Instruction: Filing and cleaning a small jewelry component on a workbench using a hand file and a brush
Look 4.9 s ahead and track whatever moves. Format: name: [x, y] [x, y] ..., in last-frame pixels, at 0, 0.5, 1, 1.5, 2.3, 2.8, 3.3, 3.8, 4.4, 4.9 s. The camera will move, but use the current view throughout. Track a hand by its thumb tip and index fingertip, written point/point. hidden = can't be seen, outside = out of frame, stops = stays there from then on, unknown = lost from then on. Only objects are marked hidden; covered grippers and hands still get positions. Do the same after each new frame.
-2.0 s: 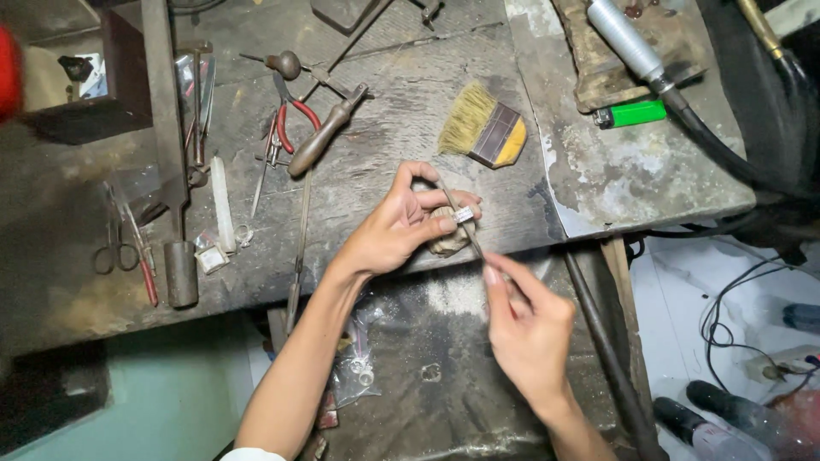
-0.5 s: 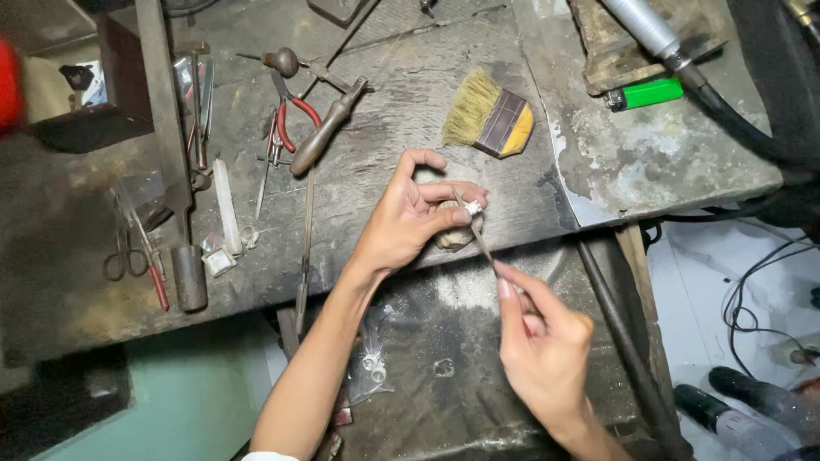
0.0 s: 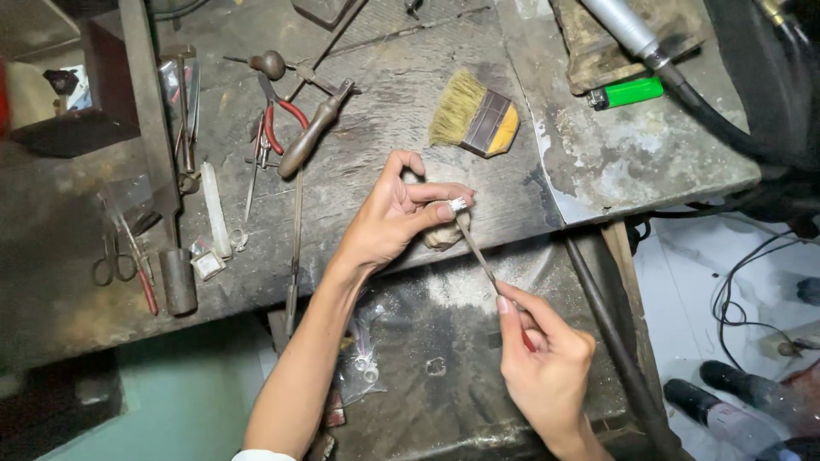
silver ring: [459, 205] [460, 203] [442, 196] [434, 182] [433, 185] [348, 202] stops
silver ring: [238, 239] [238, 239] [238, 239] [238, 239] [238, 239] [295, 227] [357, 214] [426, 199] [425, 201] [424, 211]
red-handled needle file: [487, 271] [484, 247] [535, 269] [505, 221] [473, 189] [475, 185] [467, 185] [469, 190] stops
left hand: [449, 211]/[422, 180] [452, 211]/[421, 183] [436, 194]/[427, 197] [431, 199]/[435, 186] [436, 201]/[418, 175] [276, 231]/[266, 219] [284, 225]/[284, 228] [428, 209]/[422, 202] [426, 214]/[422, 203] [425, 218]/[423, 214]
right hand: [498, 299]/[497, 279] [494, 277]/[491, 258] [552, 297]/[550, 279] [525, 252]/[525, 227] [504, 219]/[494, 206] [505, 220]/[493, 206] [503, 224]/[490, 209] [501, 225]/[489, 210] [502, 224]/[489, 209] [500, 223]/[497, 207]

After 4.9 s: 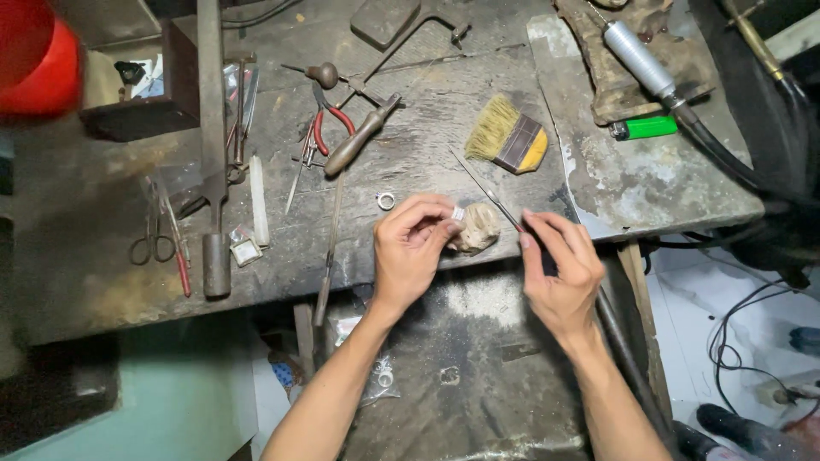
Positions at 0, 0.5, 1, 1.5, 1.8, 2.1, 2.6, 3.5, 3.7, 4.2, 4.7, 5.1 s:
silver ring: [457, 214] [438, 207] [405, 201] [308, 189] [273, 225] [277, 252] [371, 242] [490, 226] [487, 227] [480, 231] stops
long flat file with dark handle: [331, 252] [331, 252] [331, 252] [331, 252] [331, 252] [328, 251] [409, 336] [512, 276] [507, 281] [498, 271] [495, 271] [495, 247]
left hand: [461, 219]/[457, 216] [441, 215]/[440, 214] [408, 207]/[409, 199] [314, 197]/[317, 202] [290, 230]/[294, 228] [282, 250]/[295, 253] [380, 254]/[377, 243] [489, 233]/[487, 218] [488, 236]/[482, 221] [480, 241]/[475, 228] stops
right hand: [527, 230]/[525, 215] [546, 207]/[545, 180] [624, 301]/[636, 281] [576, 315]/[583, 293] [386, 329]/[385, 291] [324, 288]/[329, 248] [441, 361]/[422, 338] [509, 321]/[512, 291] [498, 327]/[505, 295] [492, 313]/[497, 282] [486, 309]/[482, 295] [485, 292]/[479, 278]

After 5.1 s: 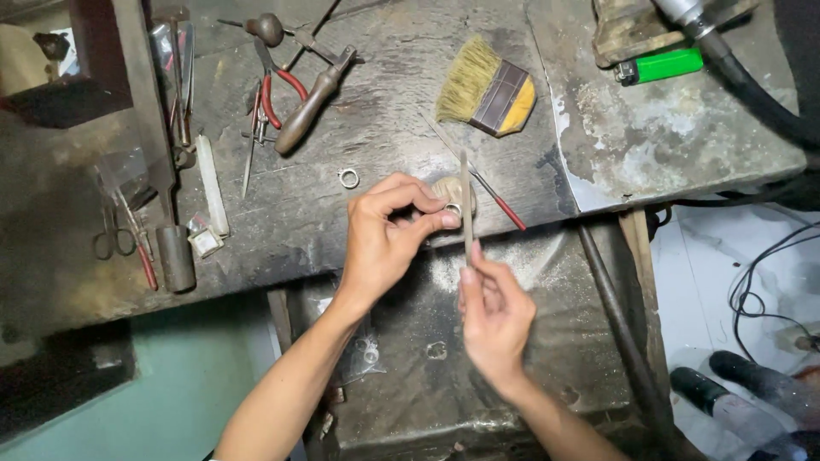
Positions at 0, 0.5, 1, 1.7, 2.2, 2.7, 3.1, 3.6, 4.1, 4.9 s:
long flat file with dark handle: [468, 230] [462, 269] [463, 259] [465, 263] [463, 241] [458, 204] [456, 200] [467, 218] [477, 254] [482, 270]
right hand: [465, 273]/[458, 258] [458, 304]/[458, 287] [461, 297]/[455, 282] [456, 291]/[453, 280] [453, 281]/[446, 271] [460, 258]/[452, 249] [466, 250]/[458, 242] [467, 259]/[462, 241] [487, 303]/[491, 269] [485, 316]/[483, 288]

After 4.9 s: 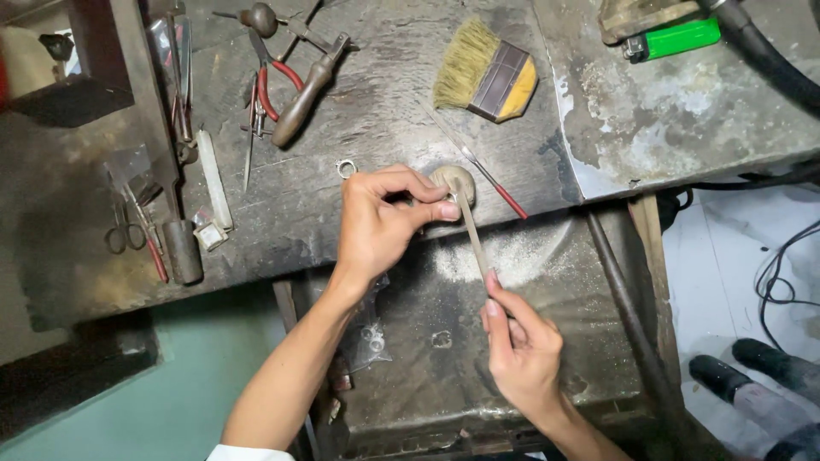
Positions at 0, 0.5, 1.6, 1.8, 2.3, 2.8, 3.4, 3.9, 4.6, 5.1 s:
long flat file with dark handle: [480, 259] [473, 233] [472, 219] [485, 247] [487, 242] [483, 234] [479, 233] [491, 246] [456, 184] [475, 215]
right hand: [487, 305]/[485, 277] [482, 280]/[470, 262] [488, 274]/[485, 239] [497, 303]/[495, 267] [506, 295]/[498, 264] [507, 289]/[492, 265] [495, 284]/[486, 252] [506, 296]/[497, 265] [498, 237]/[476, 218] [494, 266]/[476, 244]

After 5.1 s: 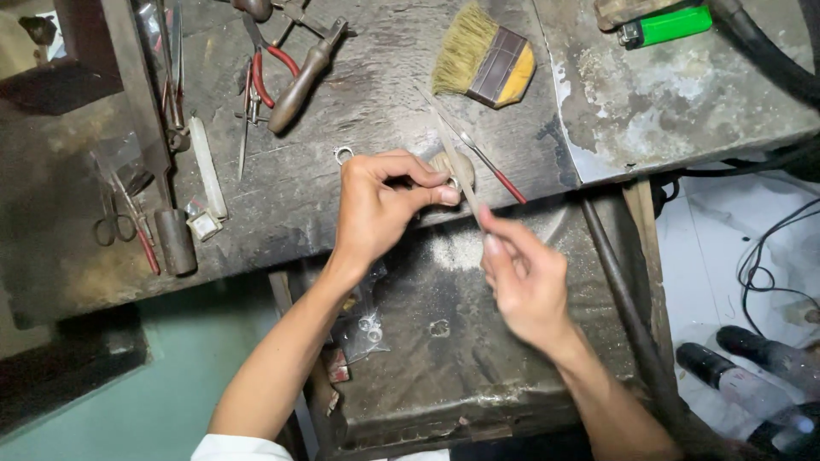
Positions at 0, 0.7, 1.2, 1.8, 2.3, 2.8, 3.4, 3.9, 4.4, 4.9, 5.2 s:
silver ring: [452, 186] [451, 184] [450, 199] [484, 260] [452, 244] [448, 253] hidden hidden [520, 266] stops
long flat file with dark handle: [471, 199] [452, 165] [524, 219] [535, 216] [530, 187] [515, 146] [528, 149] stops
left hand: [459, 195]/[446, 180] [457, 193]/[446, 180] [453, 211]/[448, 192] [464, 273]/[477, 252] [449, 255]/[447, 242] [454, 274]/[447, 262] [507, 318]/[468, 295] [531, 296]/[503, 288] [507, 274]/[502, 283] [509, 268]/[502, 281] [513, 270]/[507, 281]
right hand: [491, 248]/[473, 227] [504, 233]/[491, 200] [499, 257]/[497, 246] [495, 262]/[507, 248] [528, 233]/[534, 210] [524, 177]/[528, 163] outside outside outside outside outside

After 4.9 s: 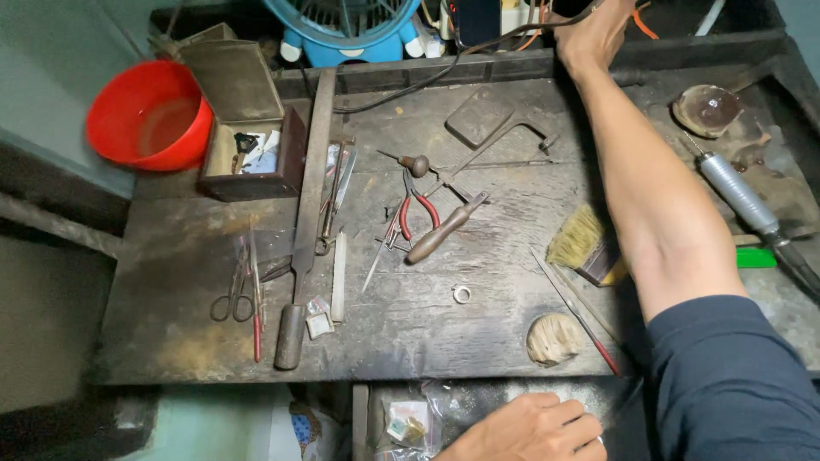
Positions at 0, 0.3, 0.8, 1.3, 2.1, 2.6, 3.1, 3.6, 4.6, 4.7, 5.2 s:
silver ring: [600, 441] [599, 441] [598, 438] [586, 426] [583, 407] [545, 350] [559, 343] [551, 333] stops
long flat file with dark handle: [597, 318] [597, 318] [597, 318] [597, 318] [597, 318] [599, 334] [570, 391] [553, 393] [570, 379] [576, 395] [579, 395]
left hand: [587, 440]/[579, 453] [588, 443]/[582, 453] [585, 430]/[576, 452] [579, 421]/[566, 437] [579, 424]/[583, 414] [554, 362]/[545, 344] [561, 352]/[558, 344] [557, 345]/[553, 333] stops
right hand: [543, 7]/outside [536, 21]/outside [546, 26]/outside outside [624, 362]/[633, 323] [647, 407]/[628, 349] [584, 453]/[586, 421] [566, 456]/[574, 416] [593, 423]/[580, 395] [596, 441]/[587, 420] [601, 441]/[594, 423]

